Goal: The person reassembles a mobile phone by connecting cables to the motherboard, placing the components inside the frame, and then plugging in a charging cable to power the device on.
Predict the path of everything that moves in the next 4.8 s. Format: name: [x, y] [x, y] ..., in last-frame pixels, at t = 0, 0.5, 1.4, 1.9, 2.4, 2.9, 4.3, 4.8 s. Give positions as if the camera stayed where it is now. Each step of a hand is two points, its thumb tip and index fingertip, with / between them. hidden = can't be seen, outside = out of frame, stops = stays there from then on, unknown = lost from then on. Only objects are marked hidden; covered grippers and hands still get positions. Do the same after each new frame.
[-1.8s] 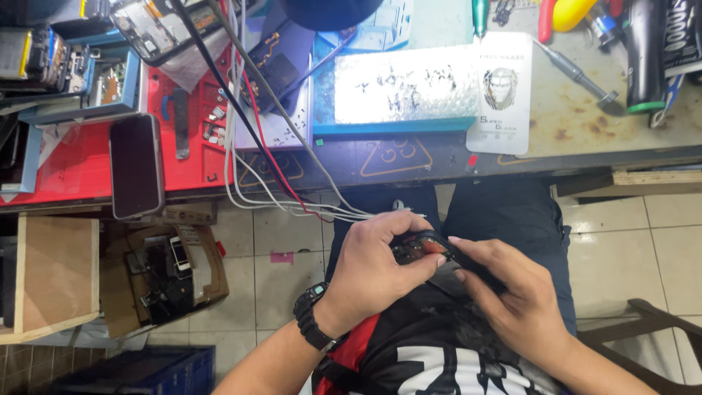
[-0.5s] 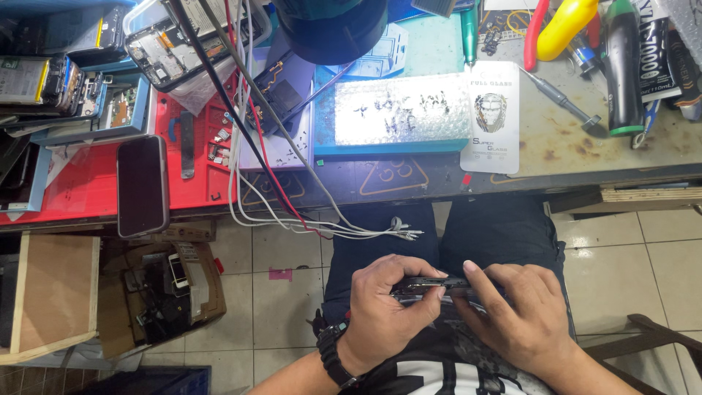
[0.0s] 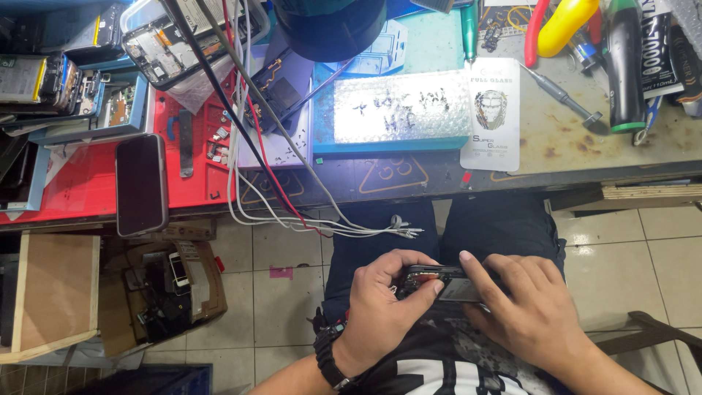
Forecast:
black Tecno smartphone: [452, 285] [481, 324] [480, 349] [483, 350] [460, 271] [518, 175] [510, 157] [522, 160]
grey charging cable: [356, 227] [356, 227] [356, 227] [356, 227] [356, 227] [350, 228] [451, 230] [445, 235]
left hand: [439, 283]/[436, 265] [427, 329]/[442, 293] [442, 327]/[437, 314] [442, 329]/[440, 320] [436, 258]/[435, 225] [416, 243]/[417, 230] [443, 232]/[451, 217] [440, 239]/[445, 227]
right hand: [472, 308]/[465, 256] [510, 367]/[464, 291] [525, 392]/[465, 305] [526, 391]/[467, 299] [501, 282]/[447, 268] [502, 211]/[500, 177] [489, 199]/[493, 162] [478, 210]/[501, 161]

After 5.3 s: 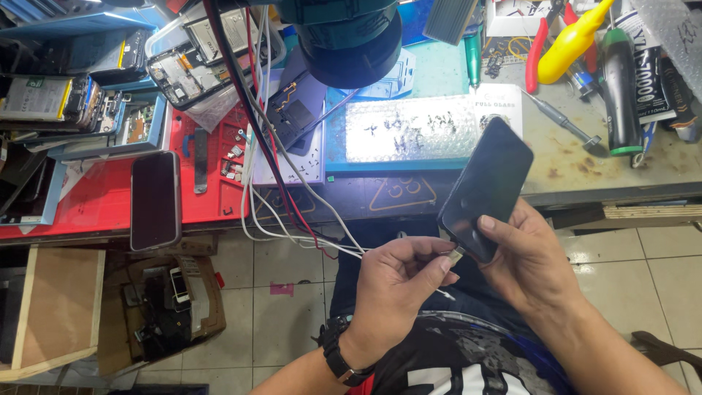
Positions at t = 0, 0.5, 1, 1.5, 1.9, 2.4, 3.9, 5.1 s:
black Tecno smartphone: [487, 189] [483, 192] [493, 193] [511, 188] [509, 188] [511, 190] [503, 199] [475, 203]
grey charging cable: [453, 257] [452, 255] [450, 258] [442, 258] [443, 253] [446, 251] [454, 250] [354, 227]
left hand: [447, 259]/[454, 246] [446, 258]/[453, 243] [443, 262]/[448, 246] [438, 261]/[425, 254] [440, 263]/[436, 254] [445, 263]/[439, 251] [454, 263]/[449, 256] [491, 231]/[452, 144]
right hand: [485, 221]/[474, 196] [483, 222]/[469, 199] [482, 228]/[479, 196] [476, 236]/[490, 192] [482, 230]/[494, 193] [483, 228]/[488, 197] [497, 230]/[486, 209] [458, 254]/[460, 209]

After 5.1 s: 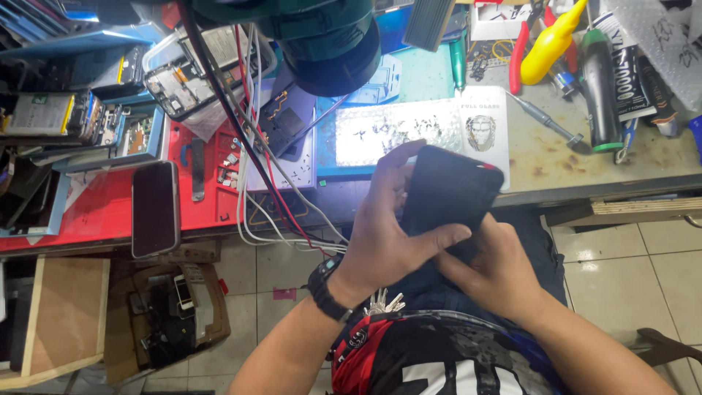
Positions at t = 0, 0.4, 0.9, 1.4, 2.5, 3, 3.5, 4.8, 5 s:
black Tecno smartphone: [450, 203] [432, 189] [410, 192] [419, 195] [417, 197] [418, 198] [418, 196] stops
grey charging cable: [335, 230] [433, 278] stops
left hand: [459, 228]/[420, 149] [427, 160]/[439, 139] [398, 149]/[414, 137] [411, 156]/[427, 142] [410, 158]/[426, 146] [411, 159]/[427, 146] [412, 158]/[427, 145] [412, 156]/[427, 140] [416, 156]/[429, 138]
right hand: [442, 254]/[441, 210] [429, 239]/[446, 197] [449, 209]/[437, 200] [449, 208]/[444, 200] [443, 214]/[437, 209] [444, 214]/[438, 209] [445, 213]/[439, 206] [448, 204]/[440, 198] [434, 219]/[437, 199]

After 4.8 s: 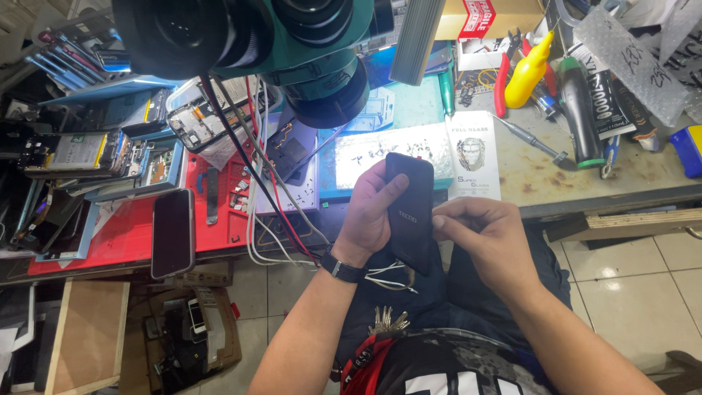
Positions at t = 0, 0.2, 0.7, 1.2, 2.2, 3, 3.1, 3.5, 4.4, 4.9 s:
black Tecno smartphone: [410, 213] [413, 209] [420, 192] [415, 176] [410, 176] stops
left hand: [403, 178]/[416, 164] [407, 178]/[417, 162] [367, 161]/[416, 146] [378, 162]/[417, 142] [375, 158]/[426, 153] [374, 157]/[427, 153] [374, 157]/[426, 152] [372, 157]/[421, 149] [369, 154]/[417, 151] [374, 153]/[420, 155]
right hand: [438, 220]/[431, 215] [427, 235]/[429, 217] [431, 214]/[426, 199] [421, 197]/[440, 183] [487, 191]/[491, 190] [433, 265]/[435, 257] [434, 265]/[432, 255] [428, 268]/[422, 255] [430, 255]/[435, 259] [430, 260]/[430, 244]

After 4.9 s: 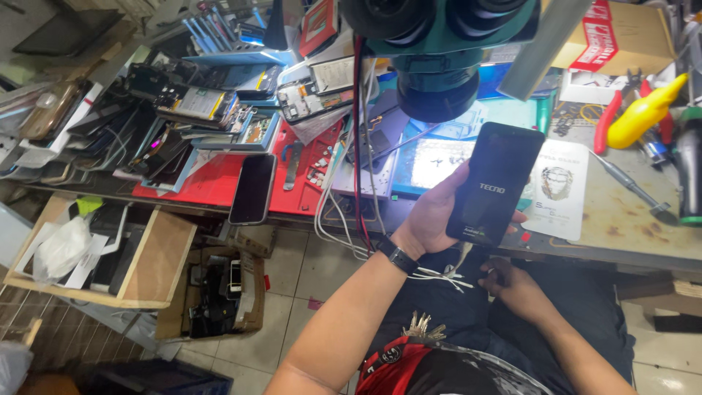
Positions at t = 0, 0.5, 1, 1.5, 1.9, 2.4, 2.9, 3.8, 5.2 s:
left hand: [465, 161]/[510, 171] [465, 162]/[516, 165] [466, 162]/[517, 166] [468, 164]/[521, 168] [471, 162]/[524, 169] [476, 160]/[532, 170] [478, 163]/[532, 174] stops

